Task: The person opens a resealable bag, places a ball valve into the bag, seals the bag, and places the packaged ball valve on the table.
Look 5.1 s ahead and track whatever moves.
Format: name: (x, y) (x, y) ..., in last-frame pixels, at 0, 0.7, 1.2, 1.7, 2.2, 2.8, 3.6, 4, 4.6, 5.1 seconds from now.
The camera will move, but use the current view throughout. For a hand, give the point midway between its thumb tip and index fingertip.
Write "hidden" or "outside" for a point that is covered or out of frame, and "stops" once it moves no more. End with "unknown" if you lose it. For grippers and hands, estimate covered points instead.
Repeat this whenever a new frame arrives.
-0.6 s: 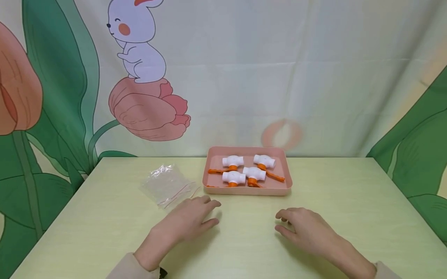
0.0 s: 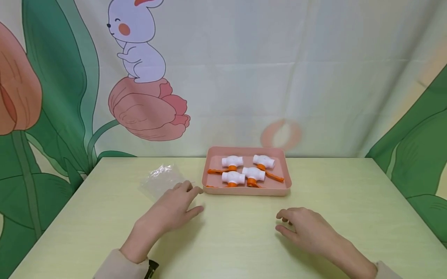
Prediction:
clear resealable plastic bag: (166, 183) (167, 184) (169, 187) (172, 187) (181, 198) (185, 199) (198, 207) (213, 213) (232, 220) (240, 224)
left hand: (200, 194) (192, 193) (198, 198) (184, 195) (185, 199) (189, 198) (198, 202) (214, 204) (230, 212) (238, 214)
right hand: (266, 216) (267, 216) (267, 216) (267, 216) (267, 217) (267, 217) (264, 215) (258, 216) (250, 217) (247, 213)

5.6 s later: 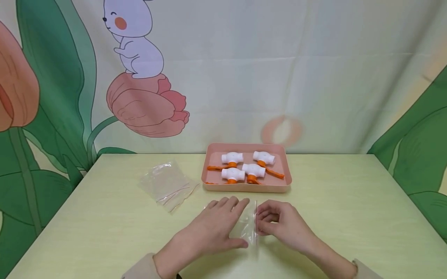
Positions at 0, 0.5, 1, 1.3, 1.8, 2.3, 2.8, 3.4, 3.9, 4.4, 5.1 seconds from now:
left hand: (241, 212) (237, 209) (234, 208) (234, 208) (235, 209) (235, 208) (229, 208) (232, 209) (237, 208) (237, 208) (232, 206)
right hand: (247, 210) (251, 206) (252, 205) (252, 208) (247, 207) (245, 207) (247, 207) (245, 210) (243, 209) (243, 209) (254, 191)

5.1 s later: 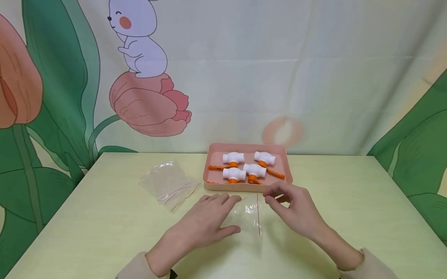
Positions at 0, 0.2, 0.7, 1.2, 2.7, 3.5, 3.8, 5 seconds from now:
white ball valve with orange handle: (255, 172) (255, 172) (255, 172) (255, 172) (254, 171) (254, 170) (254, 170) (261, 165)
right hand: (255, 190) (257, 181) (257, 167) (254, 168) (252, 167) (250, 163) (251, 163) (258, 160)

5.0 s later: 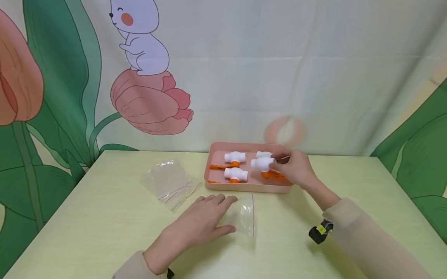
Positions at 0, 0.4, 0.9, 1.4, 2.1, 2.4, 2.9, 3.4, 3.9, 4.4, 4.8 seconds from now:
clear resealable plastic bag: (240, 215) (237, 211) (234, 204) (233, 202) (232, 200) (233, 201) (235, 204) (236, 203) (239, 205) stops
white ball valve with orange handle: (263, 165) (266, 162) (264, 175) (263, 186) (259, 195) (255, 198) (251, 198) (247, 199) (244, 201) stops
left hand: (230, 205) (226, 203) (225, 195) (223, 194) (224, 193) (225, 193) (228, 196) (231, 195) (236, 197) stops
right hand: (260, 160) (263, 159) (264, 168) (262, 177) (258, 183) (254, 186) (253, 185) (250, 187) (246, 189) (244, 191) (242, 188)

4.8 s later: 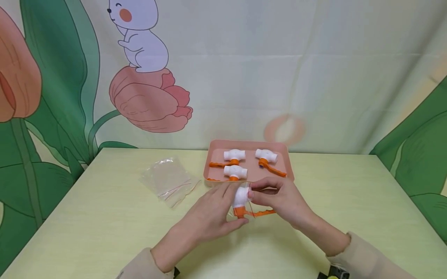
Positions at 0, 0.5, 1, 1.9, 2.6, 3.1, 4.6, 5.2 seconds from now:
white ball valve with orange handle: (241, 199) (239, 196) (235, 194) (231, 198) (233, 203) (237, 215) (238, 213) (244, 212)
left hand: (238, 195) (236, 191) (235, 186) (234, 185) (238, 185) (238, 182) (226, 174) (232, 176)
right hand: (241, 186) (239, 183) (235, 183) (242, 182) (241, 188) (242, 184) (249, 180) (251, 179)

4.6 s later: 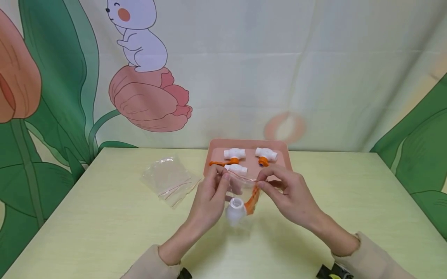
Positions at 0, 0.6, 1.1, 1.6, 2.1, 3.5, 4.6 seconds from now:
clear resealable plastic bag: (241, 201) (245, 200) (246, 199) (249, 198) (254, 189) (255, 187) (253, 191)
white ball valve with orange handle: (238, 212) (244, 211) (244, 211) (247, 211) (249, 202) stops
left hand: (225, 173) (232, 175) (229, 174) (230, 172) (243, 186) (248, 196) (235, 169)
right hand: (248, 179) (251, 178) (248, 174) (249, 179) (255, 170) stops

